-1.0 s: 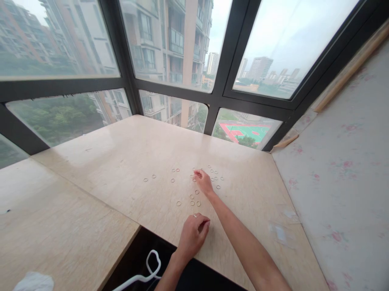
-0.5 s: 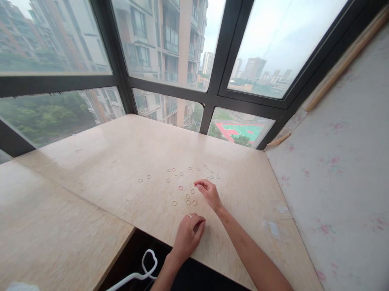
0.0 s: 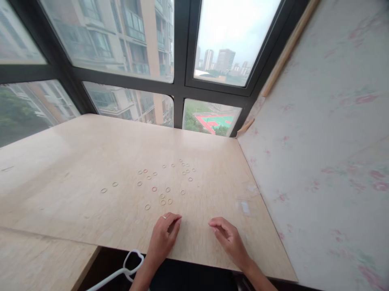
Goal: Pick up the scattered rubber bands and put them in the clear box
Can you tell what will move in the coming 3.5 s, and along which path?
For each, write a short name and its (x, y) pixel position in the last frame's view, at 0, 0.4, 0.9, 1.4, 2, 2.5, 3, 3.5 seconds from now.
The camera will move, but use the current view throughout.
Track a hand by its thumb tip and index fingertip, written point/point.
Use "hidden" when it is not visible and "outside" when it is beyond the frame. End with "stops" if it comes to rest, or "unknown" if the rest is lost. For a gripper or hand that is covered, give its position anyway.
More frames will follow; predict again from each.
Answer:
yellow rubber band: (163, 202) (163, 202) (163, 202) (163, 202) (177, 201) (190, 201) (243, 199) hidden
left hand: (180, 220)/(182, 221) (181, 219)/(182, 219) (180, 217)/(181, 217) (163, 208)/(164, 204) (159, 210)/(160, 214) (191, 202)/(191, 204) (242, 198)/(243, 200) (230, 195)/(232, 195)
right hand: (213, 227)/(209, 227) (215, 229)/(209, 229) (215, 229)/(210, 228) (214, 232)/(212, 233) stops

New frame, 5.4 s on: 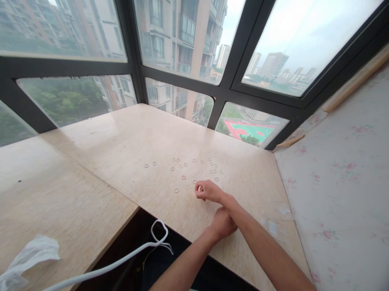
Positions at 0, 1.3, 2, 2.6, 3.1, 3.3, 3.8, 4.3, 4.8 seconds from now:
yellow rubber band: (196, 191) (282, 221) hidden hidden hidden hidden hidden hidden hidden
yellow rubber band: (176, 191) (176, 191) (176, 191) hidden hidden hidden (223, 201) (275, 216) hidden
left hand: (238, 219)/(239, 221) (238, 213)/(241, 216) (232, 214)/(236, 216) (176, 191)/(176, 189) (173, 197)/(172, 199) (174, 197)/(173, 200) (224, 201)/(222, 203) (275, 215)/(275, 216) (250, 210)/(251, 211)
right hand: (199, 194)/(197, 195) (285, 221)/(281, 220) (253, 232)/(248, 231) (252, 234)/(247, 229) (252, 234)/(247, 230) (252, 233)/(247, 230) (253, 232)/(247, 229) (255, 232)/(248, 233) (256, 232)/(248, 229)

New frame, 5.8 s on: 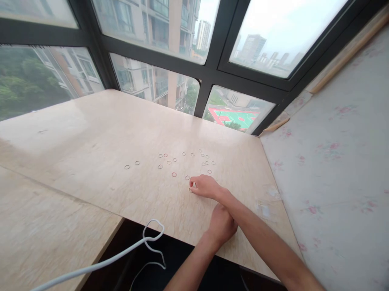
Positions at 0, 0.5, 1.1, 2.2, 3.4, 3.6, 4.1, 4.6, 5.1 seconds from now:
yellow rubber band: (191, 190) (202, 182) (281, 198) (259, 192) hidden hidden hidden hidden hidden
yellow rubber band: (169, 162) (169, 162) (169, 162) (169, 162) (169, 162) (169, 162) (169, 162) (169, 161) (175, 157)
left hand: (234, 215)/(238, 214) (235, 214)/(237, 217) (237, 213)/(240, 215) (237, 211)/(240, 213) (229, 202)/(231, 205) (204, 180)/(205, 181) (168, 161)/(168, 163) (166, 163)/(166, 165) (176, 158)/(174, 161)
right hand: (193, 188)/(191, 188) (203, 185)/(203, 186) (282, 199)/(282, 201) (261, 191)/(261, 192) (245, 222)/(243, 226) (247, 222)/(245, 225) (245, 223)/(243, 225) stops

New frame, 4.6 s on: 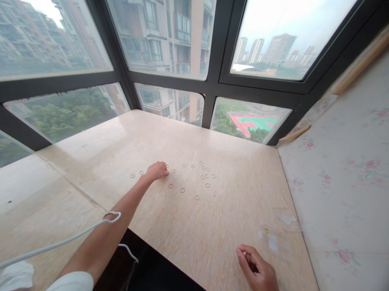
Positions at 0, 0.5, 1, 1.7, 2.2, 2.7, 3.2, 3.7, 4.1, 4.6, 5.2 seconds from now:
yellow rubber band: (168, 172) (171, 169) (269, 225) hidden hidden hidden hidden hidden hidden hidden hidden
olive rubber band: (201, 163) (201, 163) (201, 163) (201, 163) (201, 163) (201, 163) (201, 164) (167, 163) stops
left hand: (165, 174)/(164, 176) (171, 170)/(169, 173) (262, 221)/(262, 224) (247, 218)/(248, 219) (222, 228)/(222, 232) (220, 231)/(214, 234) (218, 229)/(213, 232) (218, 229)/(214, 231) (218, 225)/(214, 228) stops
right hand: (238, 254)/(237, 256) (237, 253)/(236, 254) (240, 248)/(236, 250) (240, 249)/(236, 251) (235, 240)/(233, 244) (216, 180)/(216, 176) (198, 167)/(199, 164) (168, 162)/(170, 161) (194, 165)/(197, 165) (206, 178)/(204, 181) (199, 180)/(198, 181)

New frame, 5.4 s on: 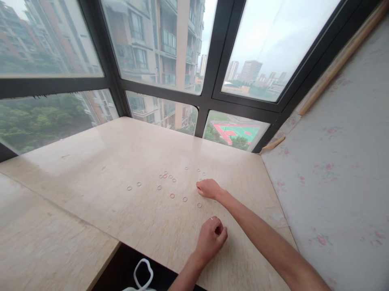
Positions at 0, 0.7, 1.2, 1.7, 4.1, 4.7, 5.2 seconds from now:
olive rubber band: (174, 180) (174, 180) (174, 180) (174, 180) hidden hidden (187, 183)
yellow rubber band: (198, 187) (218, 200) (275, 232) hidden hidden hidden hidden
left hand: (223, 229)/(220, 234) (223, 227)/(220, 233) (225, 225)/(220, 232) (226, 226)/(220, 233) (171, 183)/(171, 182) (173, 182)/(173, 186) (186, 185)/(187, 186)
right hand: (200, 190)/(199, 191) (219, 202)/(221, 204) (282, 233)/(278, 237) (293, 244)/(289, 243) unknown

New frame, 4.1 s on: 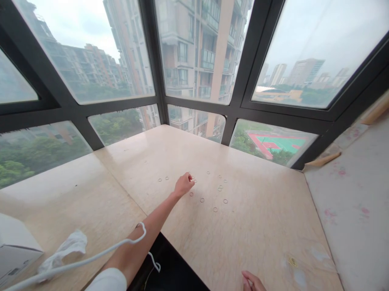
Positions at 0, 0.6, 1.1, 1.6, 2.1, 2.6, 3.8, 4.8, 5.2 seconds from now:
yellow rubber band: (215, 209) (215, 209) (215, 209) (215, 209) (215, 209) (215, 209) (223, 214) (320, 274) hidden
olive rubber band: hidden hidden (207, 185) (291, 241) (312, 265) hidden hidden hidden hidden
left hand: (192, 182)/(192, 181) (194, 182)/(194, 185) (205, 186)/(206, 188) (281, 236)/(288, 244) (303, 260)/(306, 267) (247, 245)/(250, 252) (239, 261)/(237, 266) (241, 255)/(239, 265) (240, 255)/(240, 264)

